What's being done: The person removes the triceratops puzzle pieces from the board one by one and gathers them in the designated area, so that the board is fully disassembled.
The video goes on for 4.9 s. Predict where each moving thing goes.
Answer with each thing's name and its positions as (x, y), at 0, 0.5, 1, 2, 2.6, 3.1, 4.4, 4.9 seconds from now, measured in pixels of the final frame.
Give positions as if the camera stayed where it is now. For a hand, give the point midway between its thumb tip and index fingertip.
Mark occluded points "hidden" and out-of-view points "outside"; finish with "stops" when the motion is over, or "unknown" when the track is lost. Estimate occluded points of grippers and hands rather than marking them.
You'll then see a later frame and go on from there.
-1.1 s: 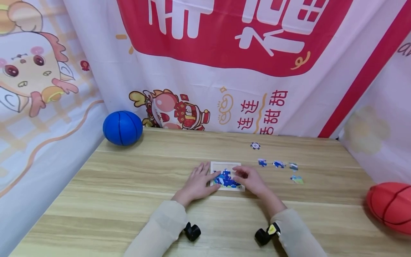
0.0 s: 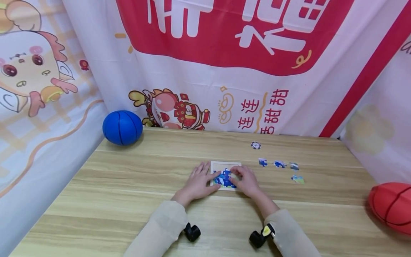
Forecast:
dark blue puzzle piece with knobs: (226, 173) (226, 173) (226, 173) (248, 167) (286, 169) (286, 175) (282, 175) (282, 175)
right hand: (226, 174) (227, 174) (227, 173) (248, 166) (286, 169) (286, 174) (282, 173) (277, 165)

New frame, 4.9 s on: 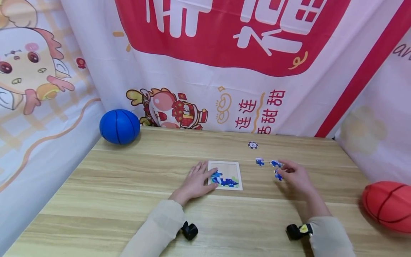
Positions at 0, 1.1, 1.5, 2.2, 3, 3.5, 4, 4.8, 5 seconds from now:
light blue and white puzzle piece: (216, 174) (216, 174) (216, 174) (216, 173) (217, 172) (227, 167) (253, 166) (267, 170) (265, 172)
right hand: (274, 164) (220, 169) (216, 173) (215, 174) (215, 173) (226, 168) (251, 166) (266, 170) (264, 171)

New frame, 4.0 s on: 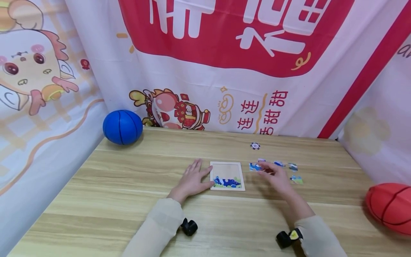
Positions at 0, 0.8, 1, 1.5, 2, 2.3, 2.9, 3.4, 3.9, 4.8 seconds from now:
light blue and white puzzle piece: (256, 167) (269, 171) (267, 172) stops
right hand: (253, 166) (269, 171) (266, 172) (265, 172) (266, 172) (266, 172) (259, 170) (239, 180) (235, 183) (235, 183)

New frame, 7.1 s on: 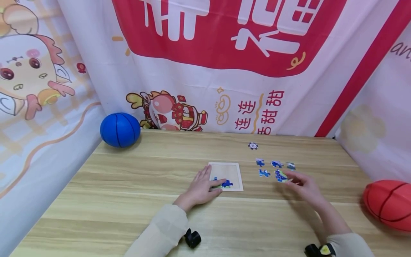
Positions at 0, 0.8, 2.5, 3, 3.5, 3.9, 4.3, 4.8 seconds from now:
green corner puzzle piece with blue tail: (282, 177) (302, 189) (300, 193) stops
right hand: (280, 176) (301, 189) (299, 188) (273, 171) (237, 171) (225, 181) (223, 184) (223, 184)

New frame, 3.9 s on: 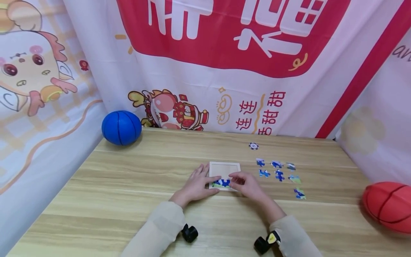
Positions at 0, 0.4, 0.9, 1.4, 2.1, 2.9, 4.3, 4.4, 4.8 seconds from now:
wide blue puzzle piece with green edge: (225, 183) (225, 183) (225, 184) (226, 183) (226, 183) (229, 180) (290, 182) (293, 185) (291, 189)
right hand: (225, 180) (224, 183) (224, 184) (224, 184) (224, 183) (229, 179) (290, 182) (291, 184) (289, 188)

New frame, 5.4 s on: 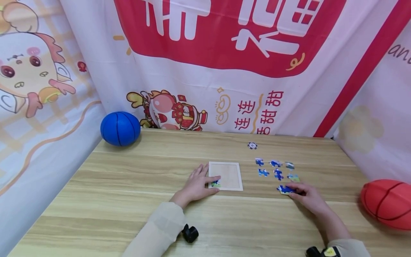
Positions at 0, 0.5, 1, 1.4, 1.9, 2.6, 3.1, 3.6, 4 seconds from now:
right hand: (283, 188) (281, 188) (280, 187) (283, 183) (271, 171) (228, 173) (216, 181) stops

